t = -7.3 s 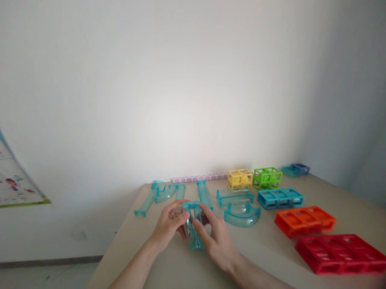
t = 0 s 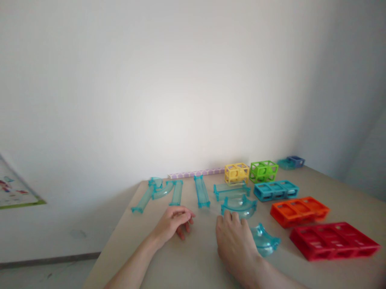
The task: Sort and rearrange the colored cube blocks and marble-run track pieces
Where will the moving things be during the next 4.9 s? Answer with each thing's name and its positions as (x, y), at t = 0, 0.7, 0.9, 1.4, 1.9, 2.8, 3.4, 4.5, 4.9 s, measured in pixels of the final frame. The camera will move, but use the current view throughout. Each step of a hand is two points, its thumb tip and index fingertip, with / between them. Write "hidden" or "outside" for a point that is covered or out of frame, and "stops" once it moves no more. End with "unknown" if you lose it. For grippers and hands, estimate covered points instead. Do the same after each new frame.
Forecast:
curved clear teal track: (163, 191) (163, 191) (163, 191) (163, 191) (163, 191) (164, 191) (164, 198) (162, 197) (159, 206)
curved clear teal track: (156, 182) (156, 182) (156, 182) (156, 182) (156, 182) (156, 182) (157, 187) (155, 191) (155, 191)
left hand: (191, 214)/(195, 218) (190, 214)/(195, 216) (190, 215)/(194, 216) (189, 214)/(193, 215) (172, 200)/(168, 190) (163, 202)/(156, 192) (167, 204)/(159, 204) (161, 218)/(178, 195) (162, 212)/(168, 196)
right hand: (228, 230)/(221, 228) (220, 226)/(212, 225) (221, 224)/(214, 225) (220, 226)/(216, 228) (202, 245)/(194, 246) (202, 246)/(193, 246) (201, 247)/(193, 247) (201, 229)/(190, 209) (198, 236)/(184, 215)

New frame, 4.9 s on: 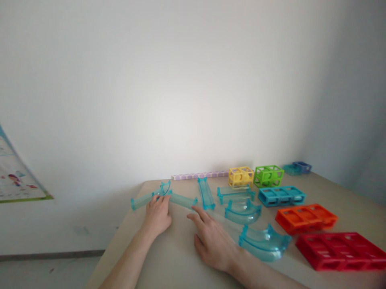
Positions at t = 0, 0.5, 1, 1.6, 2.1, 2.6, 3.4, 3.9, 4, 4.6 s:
straight clear teal track: (143, 201) (137, 205) (148, 200) (150, 202) (152, 199) (152, 197) (150, 205) (151, 201) (151, 199) (146, 204)
straight clear teal track: (183, 201) (181, 202) (185, 204) (187, 206) (189, 208) (188, 212) (181, 211) (185, 219) (185, 215) (187, 214)
curved clear teal track: (165, 207) (161, 221) (167, 213) stops
curved clear teal track: (164, 189) (164, 189) (164, 189) (164, 189) (164, 189) (164, 189) (158, 190) (157, 189) (159, 188) (151, 202)
left hand: (165, 212)/(171, 196) (157, 200)/(163, 196) (147, 205)/(146, 200) (145, 206)/(143, 205) (149, 207)/(147, 208) (154, 202)/(150, 207) (153, 196)/(152, 200) (151, 190)/(151, 192) (153, 191)/(152, 194) (151, 190)/(148, 191)
right hand: (202, 239)/(188, 217) (195, 238)/(187, 212) (189, 239)/(186, 215) (194, 233)/(187, 220) (200, 228)/(193, 214) (195, 232)/(186, 222) (192, 222)/(184, 213) (197, 232)/(186, 220) (197, 229)/(187, 217) (194, 227)/(187, 212)

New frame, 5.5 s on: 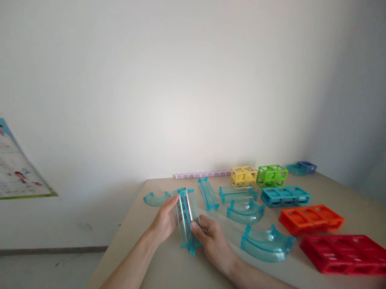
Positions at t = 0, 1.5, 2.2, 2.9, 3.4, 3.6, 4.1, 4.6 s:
straight clear teal track: (182, 220) (182, 223) (180, 219) (190, 204) (188, 199) (187, 197) stops
straight clear teal track: (191, 218) (190, 216) (188, 216) (190, 202) (188, 197) (187, 196) stops
curved clear teal track: (169, 211) (169, 211) (169, 211) (169, 211) (169, 211) (169, 211) (169, 202) (165, 198)
curved clear teal track: (156, 200) (156, 200) (156, 200) (156, 200) (156, 200) (156, 200) (145, 202) hidden
left hand: (179, 194)/(188, 197) (179, 192)/(177, 195) (181, 194)/(178, 198) (192, 219)/(193, 208) (188, 210)/(190, 209) (187, 208)/(189, 208) (172, 208)/(162, 196) (167, 201)/(163, 200)
right hand: (191, 222)/(195, 238) (197, 220)/(197, 236) (191, 235)/(198, 242) (200, 222)/(193, 213) (203, 229)/(194, 212) (202, 229)/(192, 216) (202, 232)/(192, 221) (202, 232)/(191, 222)

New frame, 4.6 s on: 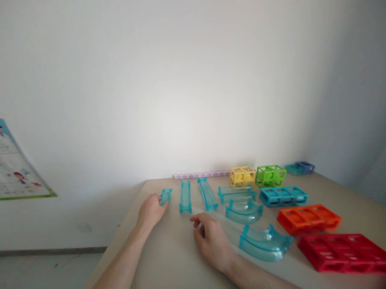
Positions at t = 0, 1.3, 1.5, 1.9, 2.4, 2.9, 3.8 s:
curved clear teal track: (165, 197) (166, 192) (189, 218) (194, 219) (196, 233) (196, 222) (187, 240)
curved clear teal track: hidden hidden (149, 221) (163, 203) (165, 200) (179, 243) (177, 232)
left hand: (167, 201)/(162, 200) (171, 198)/(167, 200) (185, 223)/(185, 218) (170, 195)/(161, 196) (170, 201)/(163, 200) (195, 219)/(195, 205) (189, 211)/(183, 211)
right hand: (201, 232)/(190, 222) (192, 229)/(189, 214) (189, 230)/(189, 214) (195, 225)/(198, 234) (194, 223)/(200, 236) (194, 227)/(200, 235) (198, 220)/(192, 216)

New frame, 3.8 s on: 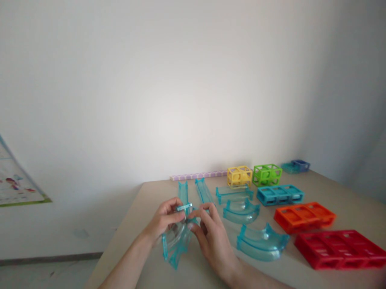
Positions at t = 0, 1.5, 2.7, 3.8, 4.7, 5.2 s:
curved clear teal track: (183, 243) (196, 221) (167, 198) (158, 201) (154, 199) (154, 199)
curved clear teal track: (173, 235) (179, 221) (161, 193) (157, 200) (153, 198) (153, 198)
purple and white snake puzzle stick: (203, 175) (203, 175) (203, 175) (203, 175) (214, 174) (206, 154)
left hand: (186, 213)/(180, 213) (180, 213)/(177, 193) (156, 188)/(157, 188) (148, 207)/(158, 194) (190, 176)/(187, 173) (175, 158)/(176, 157)
right hand: (195, 222)/(189, 218) (195, 218)/(200, 234) (192, 221)/(190, 247) (187, 228)/(188, 250) (184, 238)/(183, 252) unknown

